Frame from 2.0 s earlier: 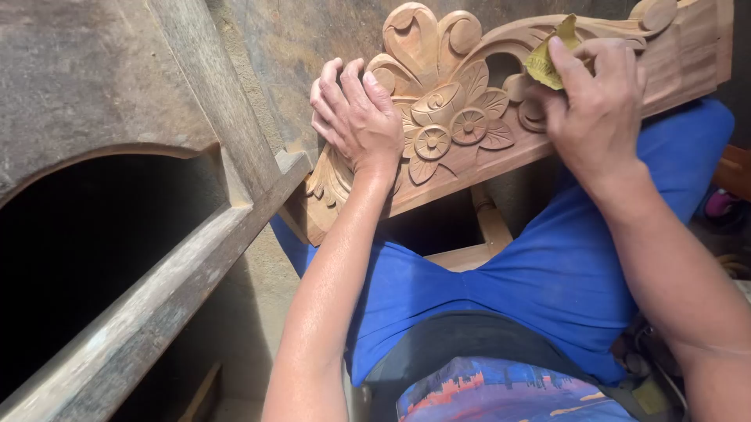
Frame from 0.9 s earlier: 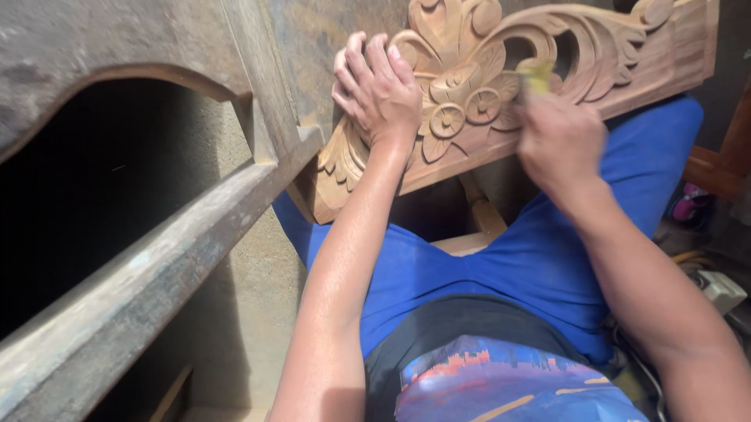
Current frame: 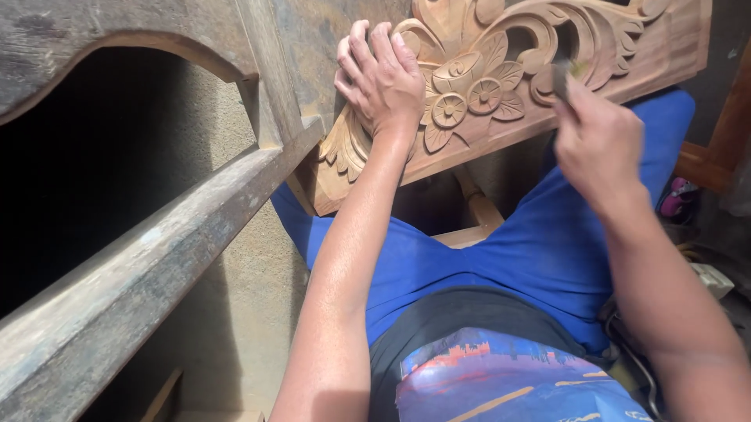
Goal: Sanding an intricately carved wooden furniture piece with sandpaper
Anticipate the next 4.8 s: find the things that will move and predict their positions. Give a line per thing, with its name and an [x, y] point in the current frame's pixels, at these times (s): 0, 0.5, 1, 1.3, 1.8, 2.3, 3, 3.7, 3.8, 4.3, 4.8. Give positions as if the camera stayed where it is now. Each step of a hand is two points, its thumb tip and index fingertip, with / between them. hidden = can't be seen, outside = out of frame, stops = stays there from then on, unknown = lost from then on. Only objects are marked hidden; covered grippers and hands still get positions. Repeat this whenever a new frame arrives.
yellow and grey sandpaper: [567, 77] [487, 94] [484, 106] [478, 97] [480, 95] [532, 67] [514, 89] [550, 213] [546, 214] [570, 247] [563, 266]
left hand: [396, 39]/[385, 27] [394, 37]/[384, 27] [390, 42]/[383, 46] [388, 40]/[375, 40] [390, 38]/[376, 30] [390, 42]/[373, 33] [393, 41]/[382, 28] [510, 191]/[505, 168] [536, 226]/[531, 190] [564, 240]/[580, 215] [542, 255]/[549, 264]
right hand: [562, 105]/[556, 79] [490, 118]/[478, 83] [496, 138]/[472, 109] [482, 125]/[465, 94] [500, 125]/[463, 103] [563, 90]/[523, 70] [532, 134]/[512, 75] [549, 210]/[545, 204] [543, 220]/[540, 217] [593, 251]/[608, 212] [565, 245]/[560, 237]

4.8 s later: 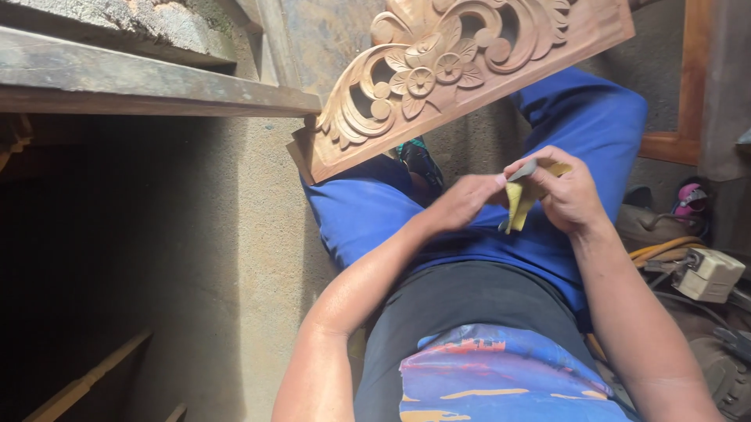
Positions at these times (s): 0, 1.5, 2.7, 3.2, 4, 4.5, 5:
yellow and grey sandpaper: [523, 191] [473, 77] [465, 74] [469, 83] [466, 84] [469, 81] [569, 54]
left hand: [505, 184]/[516, 199] [384, 19]/[363, 11] [385, 19]/[364, 13] [386, 19]/[363, 8] [388, 19]/[368, 17] [394, 24]/[371, 16] [388, 7]/outside
right hand: [519, 165]/[515, 161] [451, 56]/[463, 50] [446, 53]/[457, 52] [449, 62]/[463, 61] [450, 59]/[463, 62] [456, 55]/[468, 55] [578, 20]/[584, 27]

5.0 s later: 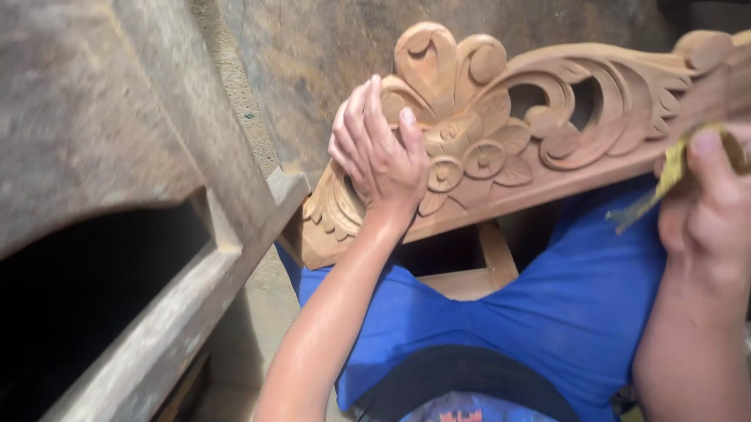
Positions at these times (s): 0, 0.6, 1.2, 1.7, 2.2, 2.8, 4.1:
yellow and grey sandpaper: [669, 176] [664, 168] [534, 340] [508, 334] [530, 257] [493, 283] [452, 312]
left hand: [402, 114]/[374, 81] [487, 168]/[493, 131] [503, 370]/[515, 342] [491, 340]/[491, 339] [414, 308]/[412, 296] [431, 265]/[413, 238] [437, 281]/[451, 265]
right hand: [699, 132]/[704, 139] [685, 127]/[702, 130] [515, 315]/[526, 287] [516, 347]/[517, 335] [532, 261]/[549, 265] [491, 270]/[498, 262] [458, 301]/[455, 312]

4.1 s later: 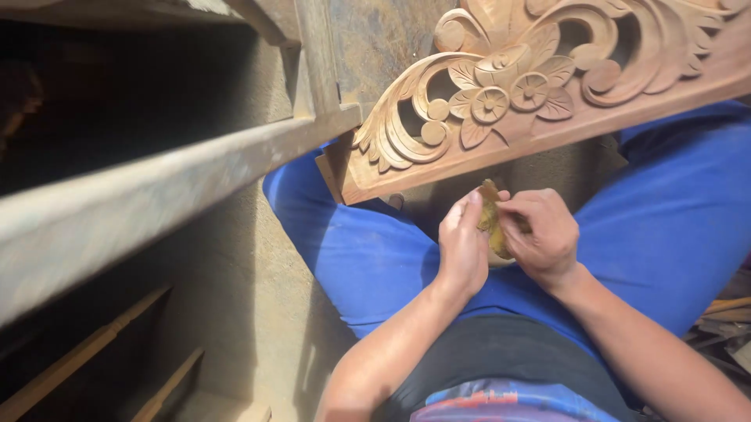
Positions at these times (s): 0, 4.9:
right hand: [502, 197]/[500, 205] [590, 37]/[612, 32]

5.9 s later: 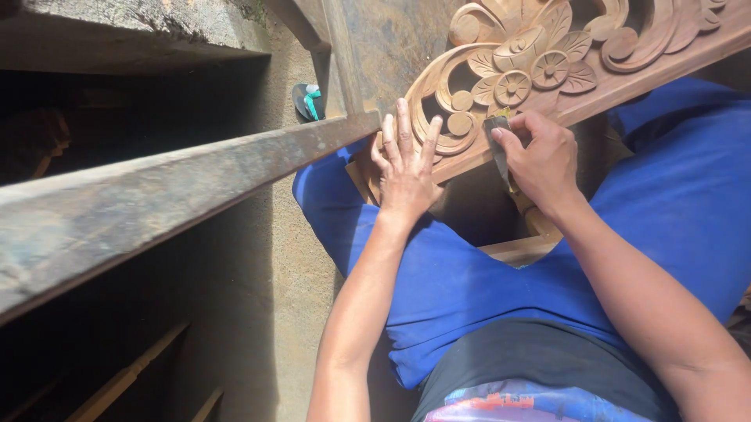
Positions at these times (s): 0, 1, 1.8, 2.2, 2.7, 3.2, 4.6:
yellow and grey sandpaper: [500, 141] [474, 151] [525, 128] [501, 133] [492, 124] [500, 103] [604, 171]
carved wooden panel: [552, 64] [547, 60] [556, 45] [552, 47] [547, 38] [543, 50] [562, 79]
left hand: [433, 178]/[439, 118] [440, 162]/[435, 104] [474, 170]/[430, 98] [482, 179]/[446, 103] [476, 170]/[445, 97] [482, 171]/[449, 102] [516, 161]/[507, 136]
right hand: [499, 132]/[509, 129] [481, 123]/[489, 127] [525, 113]/[538, 127] [496, 113]/[506, 127] [500, 99]/[508, 117] [507, 98]/[512, 117] [622, 165]/[634, 151]

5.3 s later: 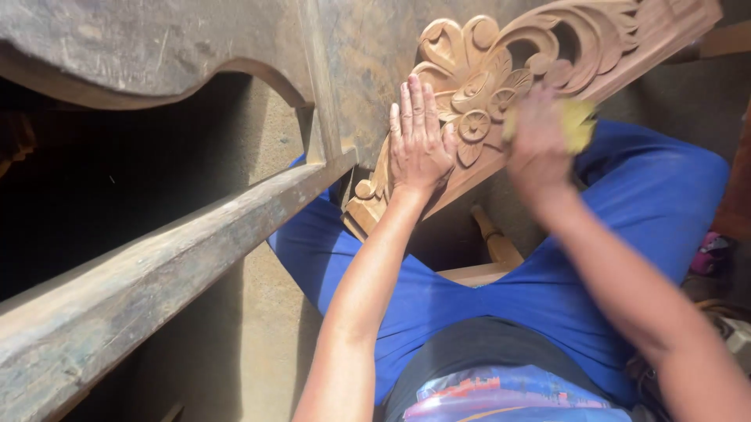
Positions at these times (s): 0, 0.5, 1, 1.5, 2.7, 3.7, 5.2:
yellow and grey sandpaper: [561, 123] [499, 158] [519, 105] [432, 47] [431, 44] [542, 143] hidden
carved wooden panel: [507, 100] [508, 106] [487, 72] [464, 72] [472, 80] [513, 86] [529, 133]
left hand: [451, 123]/[426, 86] [447, 142]/[450, 132] [430, 87]/[427, 77] [404, 70]/[402, 53] [401, 77]/[404, 58] [481, 81]/[455, 42] [572, 218]/[567, 189]
right hand: [518, 127]/[526, 93] [509, 162]/[502, 159] [516, 104]/[526, 98] [422, 50]/[461, 41] [428, 35]/[444, 28] [541, 123]/[557, 127] [706, 127]/[734, 109]

